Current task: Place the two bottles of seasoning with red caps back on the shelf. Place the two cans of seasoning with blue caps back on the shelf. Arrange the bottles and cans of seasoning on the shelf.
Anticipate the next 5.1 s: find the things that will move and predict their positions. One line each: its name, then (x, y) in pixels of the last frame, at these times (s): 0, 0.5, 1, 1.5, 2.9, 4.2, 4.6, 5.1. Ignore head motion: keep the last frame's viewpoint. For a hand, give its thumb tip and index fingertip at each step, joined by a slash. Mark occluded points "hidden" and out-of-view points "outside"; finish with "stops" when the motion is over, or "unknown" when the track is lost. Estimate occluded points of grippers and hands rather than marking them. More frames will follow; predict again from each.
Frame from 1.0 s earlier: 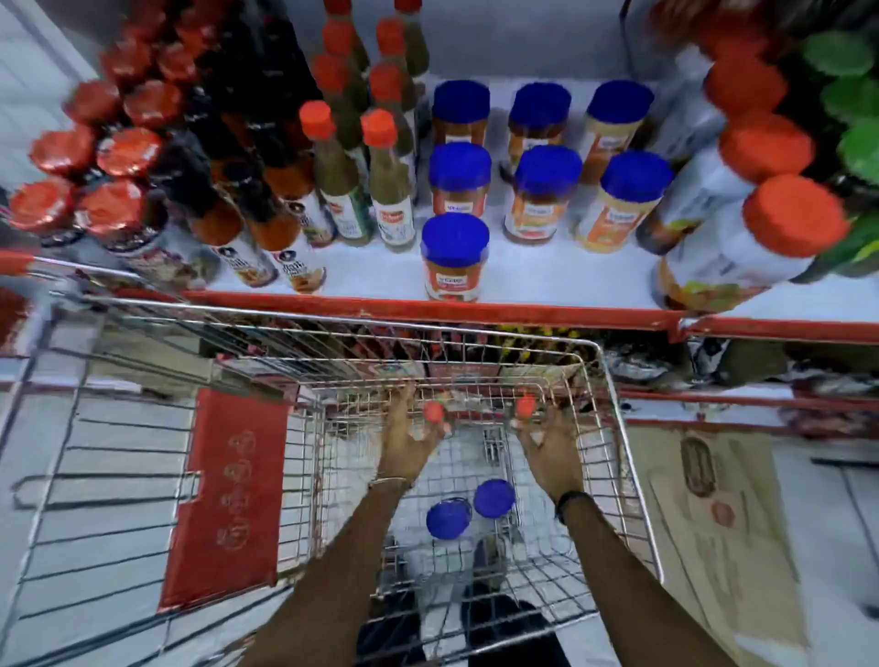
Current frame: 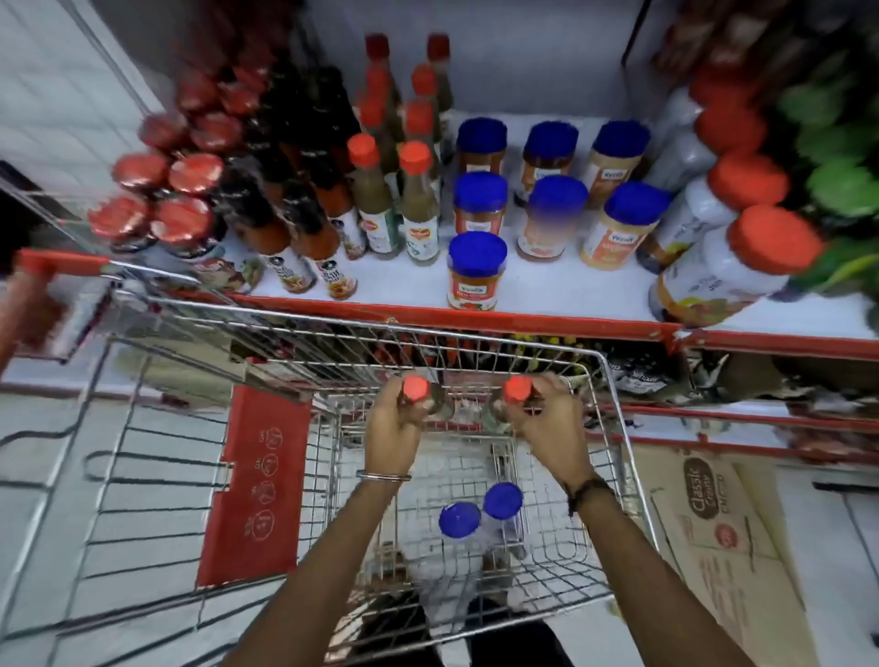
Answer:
green sauce bottle with red cap: (426, 399) (341, 256) (364, 250) (371, 248) (371, 248) (371, 248) (371, 248) (363, 249)
green sauce bottle with red cap: (505, 403) (427, 258) (419, 250) (420, 245) (420, 245) (420, 245) (420, 245) (418, 253)
seasoning jar with blue cap: (460, 521) (460, 521) (460, 521) (460, 521) (477, 470) (577, 276) (563, 269) (563, 269)
seasoning jar with blue cap: (503, 503) (503, 503) (503, 503) (503, 503) (531, 460) (628, 279) stops
left hand: (426, 403)/(423, 379) (339, 242)/(322, 188) (358, 237)/(358, 193) (352, 223)/(356, 186) (472, 489)/(472, 450) (579, 274)/(574, 249) (523, 249)/(526, 221) (345, 208)/(372, 193)
right hand: (497, 406)/(506, 394) (411, 234)/(425, 198) (404, 232)/(415, 207) (415, 240)/(441, 199) (532, 486)/(530, 450) (632, 294)/(624, 230) (583, 257)/(593, 202) (418, 217)/(393, 184)

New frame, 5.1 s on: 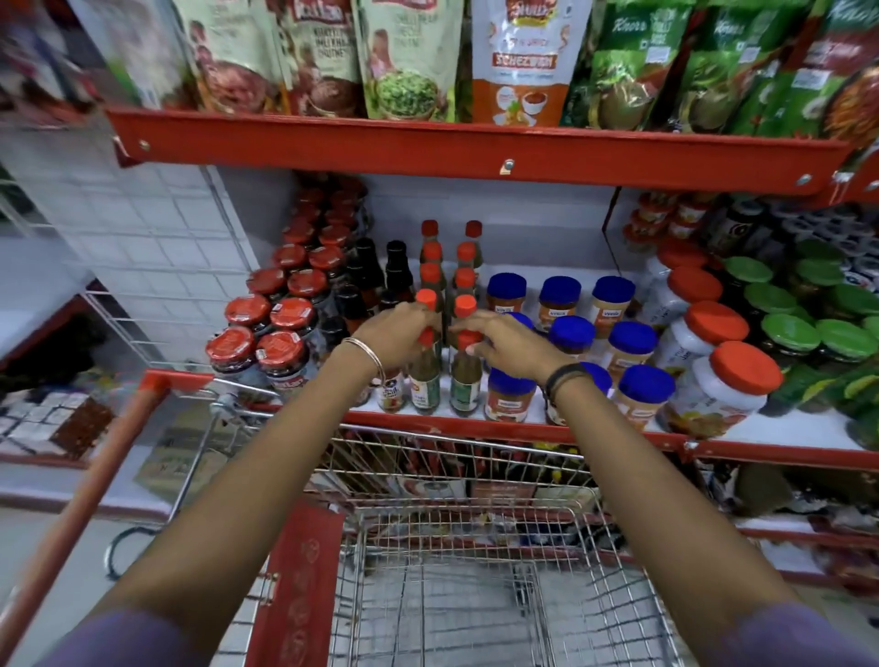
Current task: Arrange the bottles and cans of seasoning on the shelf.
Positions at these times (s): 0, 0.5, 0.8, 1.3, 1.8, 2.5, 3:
left hand: (416, 341)/(434, 330) (428, 352)/(430, 330) (426, 353)/(423, 339) (430, 361)/(427, 339) (478, 365)/(477, 342) (577, 451)/(580, 398) (630, 462)/(619, 413)
right hand: (472, 349)/(451, 324) (451, 356)/(458, 329) (450, 357)/(457, 339) (454, 366)/(461, 346) (523, 384)/(530, 366) (634, 409)/(597, 392) (698, 430)/(667, 416)

